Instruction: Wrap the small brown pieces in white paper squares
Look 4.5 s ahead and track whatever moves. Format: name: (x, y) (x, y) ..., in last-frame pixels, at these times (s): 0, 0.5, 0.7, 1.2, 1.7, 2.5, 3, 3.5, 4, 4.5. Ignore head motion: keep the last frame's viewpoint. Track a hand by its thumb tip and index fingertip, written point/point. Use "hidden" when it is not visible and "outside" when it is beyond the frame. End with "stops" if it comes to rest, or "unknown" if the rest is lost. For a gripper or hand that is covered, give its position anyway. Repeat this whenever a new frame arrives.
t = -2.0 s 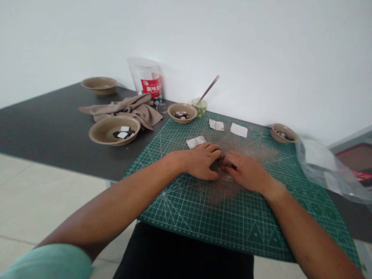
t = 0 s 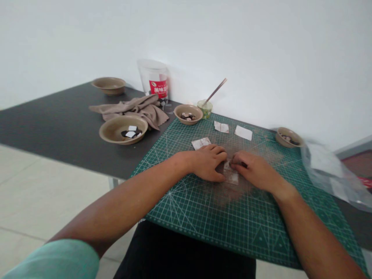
small flat dark brown piece: (232, 164) (238, 168) (237, 166) (234, 163) (238, 178) hidden hidden (237, 165) (236, 164) (234, 163)
right hand: (235, 169)/(235, 172) (238, 171)/(239, 174) (235, 172)/(233, 175) (236, 168)/(236, 171) (238, 179)/(239, 182) (234, 181)/(235, 184) (236, 168)/(235, 171) (236, 169)/(238, 171) (233, 172)/(231, 174) (235, 168)/(236, 170)

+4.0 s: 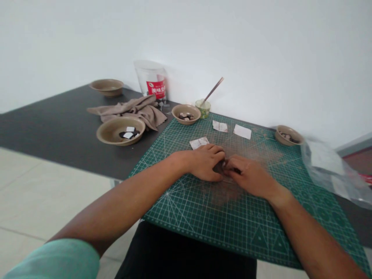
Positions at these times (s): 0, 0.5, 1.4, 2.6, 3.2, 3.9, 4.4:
small flat dark brown piece: (232, 161) (230, 160) hidden hidden (234, 170) (229, 160) (233, 170)
right hand: (229, 169)/(228, 172) (231, 166)/(232, 168) (227, 174)/(227, 178) (231, 171)/(230, 175) (234, 171)/(236, 174) (232, 164)/(232, 167) (232, 170)/(234, 173)

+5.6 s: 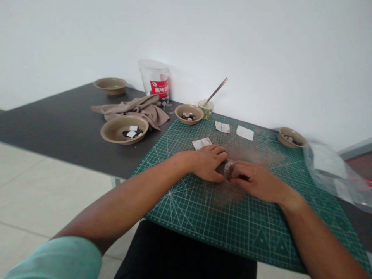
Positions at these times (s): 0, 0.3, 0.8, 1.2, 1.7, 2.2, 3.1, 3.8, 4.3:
small flat dark brown piece: (237, 176) (237, 177) (236, 173) (236, 171) (235, 167) (235, 166) (235, 164) (232, 161) (235, 177)
right hand: (233, 176)/(233, 179) (236, 177)/(237, 181) (233, 172)/(232, 176) (233, 171)/(232, 174) (235, 172)/(236, 174) (232, 176)/(233, 180) (236, 169)/(238, 172) (235, 167)/(236, 171) (234, 176)/(234, 181)

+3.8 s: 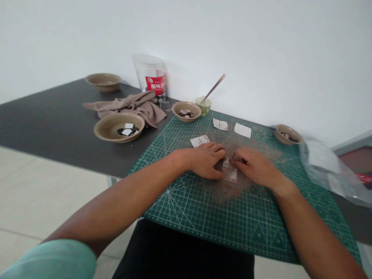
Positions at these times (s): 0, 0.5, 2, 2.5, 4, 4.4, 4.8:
small flat dark brown piece: (232, 160) (235, 176) hidden hidden (240, 152) (241, 153) (243, 151)
left hand: (223, 178)/(224, 161) (224, 180)/(224, 162) (224, 180)/(225, 162) (224, 179)/(224, 162) (239, 157)/(248, 152) (247, 162)/(251, 155) (251, 170)/(247, 161)
right hand: (235, 167)/(236, 170) (234, 175)/(235, 180) (234, 178)/(235, 181) (233, 167)/(234, 170) (244, 154)/(244, 153) (247, 156)/(247, 151) (247, 162)/(242, 155)

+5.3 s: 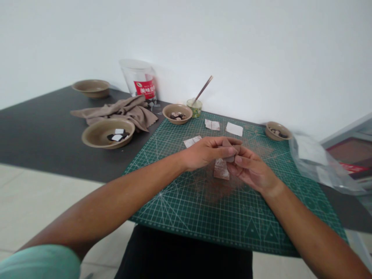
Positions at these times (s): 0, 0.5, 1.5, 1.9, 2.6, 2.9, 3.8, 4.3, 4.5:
small flat dark brown piece: (229, 150) (231, 149) (234, 146) (234, 145) (229, 148) (227, 149) (208, 182) (203, 187) (199, 190)
left hand: (237, 152)/(234, 157) (233, 144)/(232, 145) (236, 153)/(232, 145) (235, 154)/(231, 144) (230, 154)/(232, 148) (229, 155)/(231, 150) (216, 139)/(217, 129) (218, 142)/(219, 135) (218, 142)/(219, 136)
right hand: (234, 159)/(231, 154) (234, 152)/(234, 151) (236, 150)/(239, 148) (239, 147)/(239, 146) (231, 151)/(233, 149) (230, 149)/(232, 151) (214, 187)/(208, 184) (207, 192)/(204, 193) (205, 195)/(203, 198)

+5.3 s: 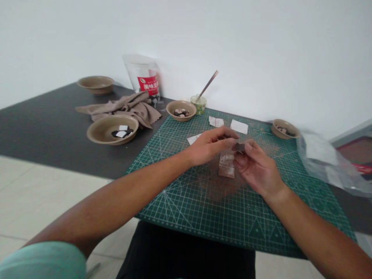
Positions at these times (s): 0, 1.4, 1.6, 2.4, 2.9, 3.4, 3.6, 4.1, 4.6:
small flat dark brown piece: (239, 147) (235, 146) (236, 147) (224, 160) (225, 160) (227, 159) (226, 160) (225, 160) (245, 141)
dusty brown-stained sandpaper square: hidden hidden hidden (223, 169) (225, 169) (226, 167) (224, 166) (226, 168) (221, 135)
left hand: (235, 143)/(237, 140) (238, 156)/(239, 144) (238, 157)/(238, 145) (222, 171)/(225, 157) (221, 173)/(221, 157) (221, 173)/(220, 158) (221, 175)/(220, 158) (221, 175)/(223, 154) (215, 131)/(216, 130)
right hand: (244, 145)/(245, 151) (240, 148)/(238, 146) (240, 148)/(239, 146) (225, 164)/(224, 164) (228, 166)/(222, 166) (230, 162)/(227, 165) (228, 169)/(225, 173) (228, 162)/(226, 164) (246, 145)/(245, 144)

